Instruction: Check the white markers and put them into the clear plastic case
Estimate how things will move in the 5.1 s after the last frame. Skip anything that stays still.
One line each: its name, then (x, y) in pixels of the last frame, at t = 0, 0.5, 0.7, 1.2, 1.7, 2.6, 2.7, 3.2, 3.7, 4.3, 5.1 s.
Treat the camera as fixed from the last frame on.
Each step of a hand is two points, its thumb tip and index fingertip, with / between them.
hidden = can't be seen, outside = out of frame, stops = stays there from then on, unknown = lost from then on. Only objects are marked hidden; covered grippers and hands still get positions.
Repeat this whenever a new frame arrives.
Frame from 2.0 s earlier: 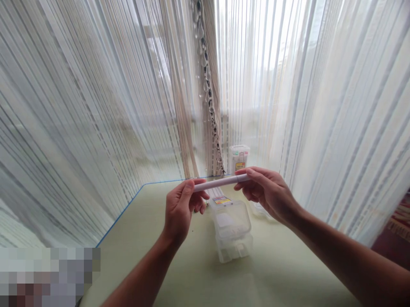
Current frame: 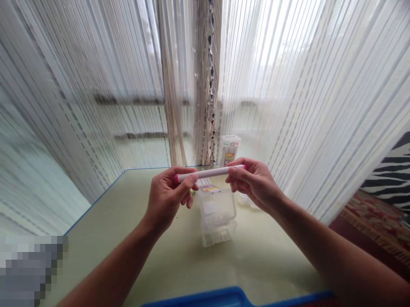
left hand: (199, 176)/(197, 174) (195, 176)/(196, 174) (199, 177)/(197, 176) (192, 173)/(196, 171) (186, 169)/(195, 167) (192, 170)/(197, 168) (189, 171)/(197, 169) (180, 173)/(196, 169) (188, 174)/(194, 172) (182, 170)/(192, 169) (191, 173)/(193, 174)
right hand: (228, 169)/(228, 170) (229, 170)/(228, 170) (225, 172)/(228, 173) (229, 166)/(227, 168) (235, 158)/(225, 161) (238, 158)/(226, 160) (239, 157)/(227, 159) (238, 157)/(226, 158) (233, 162)/(224, 164) (234, 160)/(224, 162) (229, 165)/(225, 168)

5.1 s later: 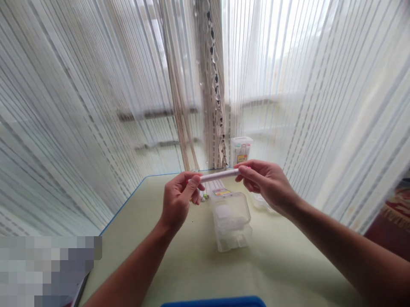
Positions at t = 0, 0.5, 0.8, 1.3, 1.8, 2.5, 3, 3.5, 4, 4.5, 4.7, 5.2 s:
left hand: (201, 176)/(204, 177) (193, 174)/(203, 172) (207, 181)/(206, 178) (203, 179)/(208, 179) (207, 181)/(208, 180) (205, 179)/(207, 178) (204, 180)/(207, 177) (193, 182)/(205, 177) (209, 183)/(209, 181) (203, 175)/(206, 177) (205, 177)/(207, 175) (201, 177)/(203, 174)
right hand: (238, 167)/(235, 170) (245, 160)/(235, 163) (236, 172)/(236, 170) (240, 165)/(236, 169) (234, 173)/(233, 171) (235, 173)/(235, 171) (238, 169)/(234, 170) (245, 169)/(236, 169) (233, 176)/(235, 173) (239, 163)/(232, 170) (240, 161)/(233, 168) (237, 167)/(234, 169)

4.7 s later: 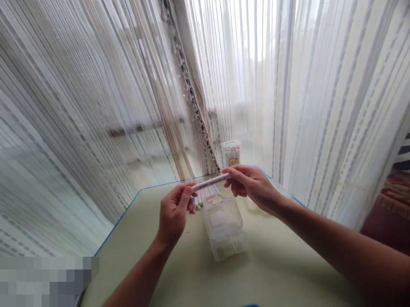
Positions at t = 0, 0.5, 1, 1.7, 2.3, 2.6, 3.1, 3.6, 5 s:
left hand: (194, 188)/(197, 185) (190, 188)/(193, 184) (195, 202)/(200, 183) (192, 186)/(193, 185) (194, 187)/(193, 184) (192, 191)/(191, 184) (195, 191)/(195, 188) (196, 190)/(194, 192) (181, 184)/(187, 183)
right hand: (226, 169)/(222, 176) (224, 175)/(223, 176) (227, 173)/(224, 174) (225, 178)/(228, 176) (222, 190)/(226, 184) (225, 174)/(226, 177) (224, 178)/(227, 181) (223, 180)/(225, 180) (225, 189)/(220, 183)

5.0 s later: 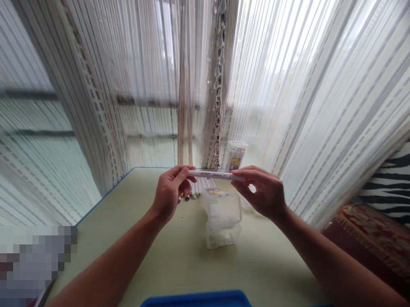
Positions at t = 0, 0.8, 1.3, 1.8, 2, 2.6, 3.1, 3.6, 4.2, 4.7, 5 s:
white marker with pink ends: (215, 174) (217, 174) (217, 174) (244, 202) (259, 223) (250, 230) (219, 220) (214, 215) stops
left hand: (191, 169)/(196, 170) (198, 174)/(194, 172) (182, 170)/(189, 173) (192, 177)/(195, 180) (195, 179)/(198, 183) (212, 196)/(214, 194) (217, 203)/(217, 199) (217, 202)/(218, 199) (208, 194)/(214, 191) (188, 177)/(197, 179) (180, 173)/(186, 175)
right hand: (234, 184)/(231, 177) (236, 182)/(234, 176) (247, 190)/(245, 183) (291, 222)/(295, 225) (314, 252)/(319, 257) (270, 242)/(268, 240) (217, 232)/(223, 225) (211, 229)/(219, 226) (213, 230)/(219, 221) (244, 189)/(238, 190) (242, 159)/(238, 160)

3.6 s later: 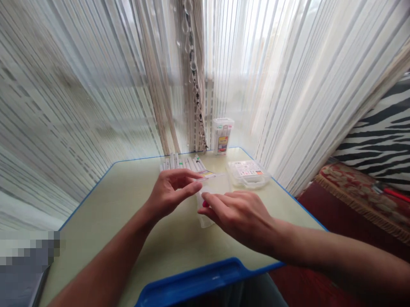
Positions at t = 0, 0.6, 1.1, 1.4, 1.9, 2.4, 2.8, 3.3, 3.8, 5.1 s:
white marker with teal ends: (162, 166) (162, 166) (162, 166) (162, 166) (158, 174) (159, 152) (202, 161) (207, 158) (199, 145) (175, 163)
left hand: (204, 186)/(205, 182) (194, 179)/(201, 175) (171, 164)/(181, 165) (162, 161)/(170, 162) (160, 182)/(157, 179) (156, 161)/(157, 157) (190, 171)/(191, 164) (189, 170)/(194, 164) (186, 168)/(189, 164) (196, 176)/(194, 169)
right hand: (201, 212)/(210, 208) (203, 213)/(209, 203) (227, 168)/(222, 170) (227, 136)/(223, 138) (220, 159)/(218, 156) (225, 151)/(223, 151) (218, 160)/(216, 150) (223, 151)/(223, 145) (219, 160)/(218, 145) (205, 181)/(204, 173)

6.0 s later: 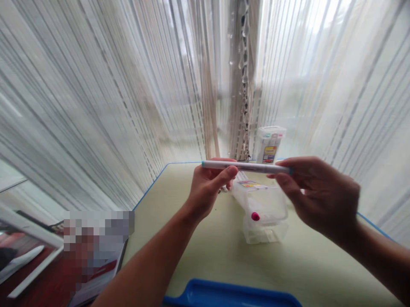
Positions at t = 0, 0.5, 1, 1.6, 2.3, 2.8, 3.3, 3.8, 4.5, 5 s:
white marker with teal ends: (247, 167) (260, 172) (258, 170) (255, 166) (253, 168) (254, 171) (252, 169) (252, 168) (250, 162) (250, 161)
left hand: (238, 170)/(237, 165) (243, 172)/(243, 170) (244, 177)/(239, 169) (227, 164)/(236, 163) (235, 167)/(237, 168) (241, 172)/(238, 174) (239, 172)/(237, 169) (236, 170)/(236, 166) (226, 162)/(233, 160) (220, 161)/(230, 159)

